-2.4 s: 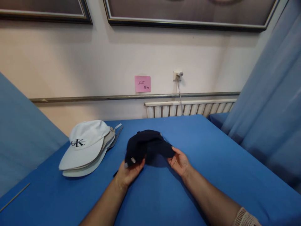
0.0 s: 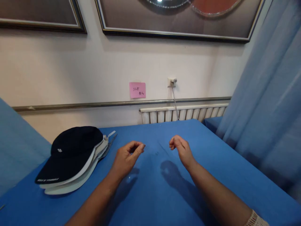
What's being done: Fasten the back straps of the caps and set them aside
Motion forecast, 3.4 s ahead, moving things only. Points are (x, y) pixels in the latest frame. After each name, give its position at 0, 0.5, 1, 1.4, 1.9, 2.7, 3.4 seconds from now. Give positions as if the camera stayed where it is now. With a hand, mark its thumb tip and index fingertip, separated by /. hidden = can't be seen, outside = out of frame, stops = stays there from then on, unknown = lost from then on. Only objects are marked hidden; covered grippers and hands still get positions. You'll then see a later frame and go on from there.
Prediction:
navy baseball cap: (72, 153) (72, 153) (72, 153) (72, 153) (72, 153) (77, 145) (147, 161)
left hand: (145, 147)/(145, 148) (117, 124)/(125, 140) (117, 129)/(124, 145) (120, 133)/(125, 149) (81, 173)/(66, 171) (69, 166)/(67, 172) (134, 137)/(133, 139)
right hand: (174, 138)/(170, 146) (179, 116)/(172, 132) (174, 120)/(168, 134) (172, 125)/(167, 138) (160, 175)/(156, 176) (159, 175)/(155, 177) (171, 148)/(162, 154)

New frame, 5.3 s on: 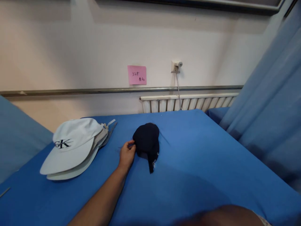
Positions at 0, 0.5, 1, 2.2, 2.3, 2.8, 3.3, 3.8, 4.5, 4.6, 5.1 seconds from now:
navy baseball cap: (147, 140) (151, 142) (151, 139) (152, 139) (152, 138) (153, 138) (153, 136) (152, 136) (153, 136) (153, 137) (147, 139)
left hand: (136, 145)/(135, 142) (141, 148)/(141, 144) (149, 151)/(150, 138) (142, 161)/(143, 160) (137, 157)/(140, 156) (153, 162)/(153, 167) (156, 153)/(156, 157) (141, 148)/(142, 147) (153, 156)/(153, 159) stops

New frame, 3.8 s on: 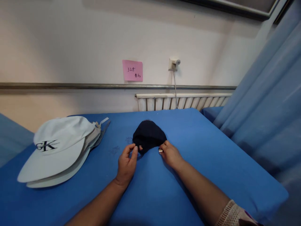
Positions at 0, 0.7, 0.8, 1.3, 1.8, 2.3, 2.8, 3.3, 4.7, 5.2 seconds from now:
navy baseball cap: (149, 135) (150, 136) (150, 136) (144, 138) stops
left hand: (138, 148)/(139, 147) (150, 157)/(151, 159) (150, 156)/(150, 159) (151, 157)/(151, 157) (153, 159)/(154, 162) (152, 159)/(153, 162) (152, 158)/(152, 161) (152, 160)/(152, 163) (152, 160)/(153, 163) (153, 163)/(155, 163)
right hand: (161, 151)/(159, 151) (165, 155)/(165, 154) (164, 154)/(164, 154) (161, 153)/(161, 151) (160, 154)/(159, 154) (159, 155)/(159, 155) (160, 155)/(159, 155) (159, 158)/(159, 156) (156, 158)/(158, 159) (154, 160)/(157, 159)

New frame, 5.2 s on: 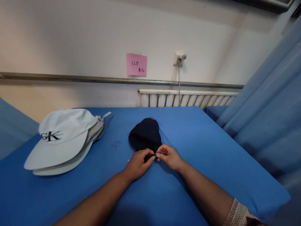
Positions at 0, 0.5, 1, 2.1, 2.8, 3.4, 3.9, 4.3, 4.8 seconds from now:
left hand: (154, 158)/(156, 158) (154, 157)/(155, 159) (152, 156)/(155, 153) (151, 154)/(152, 153) (156, 157)/(158, 153) (151, 155)/(154, 153) (151, 155)/(154, 152) (147, 154)/(148, 145) (141, 147)/(143, 147)
right hand: (155, 155)/(158, 154) (156, 156)/(159, 155) (159, 152)/(161, 152) (159, 153)/(158, 151) (158, 153)/(160, 152) (161, 153)/(163, 153) (156, 150)/(153, 155) (160, 147)/(159, 150) (160, 147)/(159, 150)

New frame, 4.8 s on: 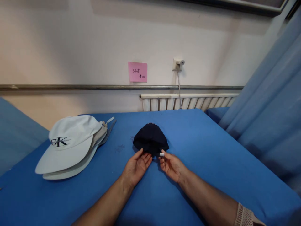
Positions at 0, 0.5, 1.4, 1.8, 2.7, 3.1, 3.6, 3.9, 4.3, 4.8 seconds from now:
navy baseball cap: (150, 139) (150, 141) (146, 142) (146, 142) (145, 143) (143, 142) (145, 141) (146, 141) (144, 142) (148, 140)
left hand: (144, 151)/(146, 150) (150, 157)/(151, 154) (154, 159)/(153, 158) (151, 157)/(151, 157) (157, 161)/(156, 163) (150, 157)/(148, 159) (153, 158)/(150, 161) (155, 159)/(152, 159) (154, 160)/(149, 162) (156, 164)/(154, 159)
right hand: (162, 150)/(162, 153) (161, 151)/(159, 154) (156, 157)/(153, 165) (161, 153)/(154, 161) (154, 160)/(156, 162) (167, 148)/(163, 155) (156, 158)/(158, 159) (158, 157)/(160, 161) (155, 163)/(156, 163) (160, 155)/(161, 155)

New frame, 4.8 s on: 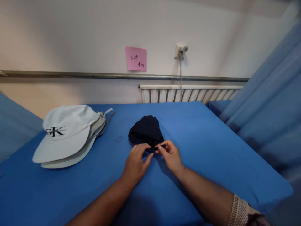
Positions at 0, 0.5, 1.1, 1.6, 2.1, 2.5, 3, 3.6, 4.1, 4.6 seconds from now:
left hand: (155, 155)/(152, 150) (154, 151)/(156, 147) (157, 154)/(157, 149) (153, 150)/(153, 149) (152, 149)/(152, 147) (152, 150)/(152, 149) (148, 151)/(149, 142) (144, 148)/(144, 149) (148, 150)/(146, 149) (151, 151)/(149, 149)

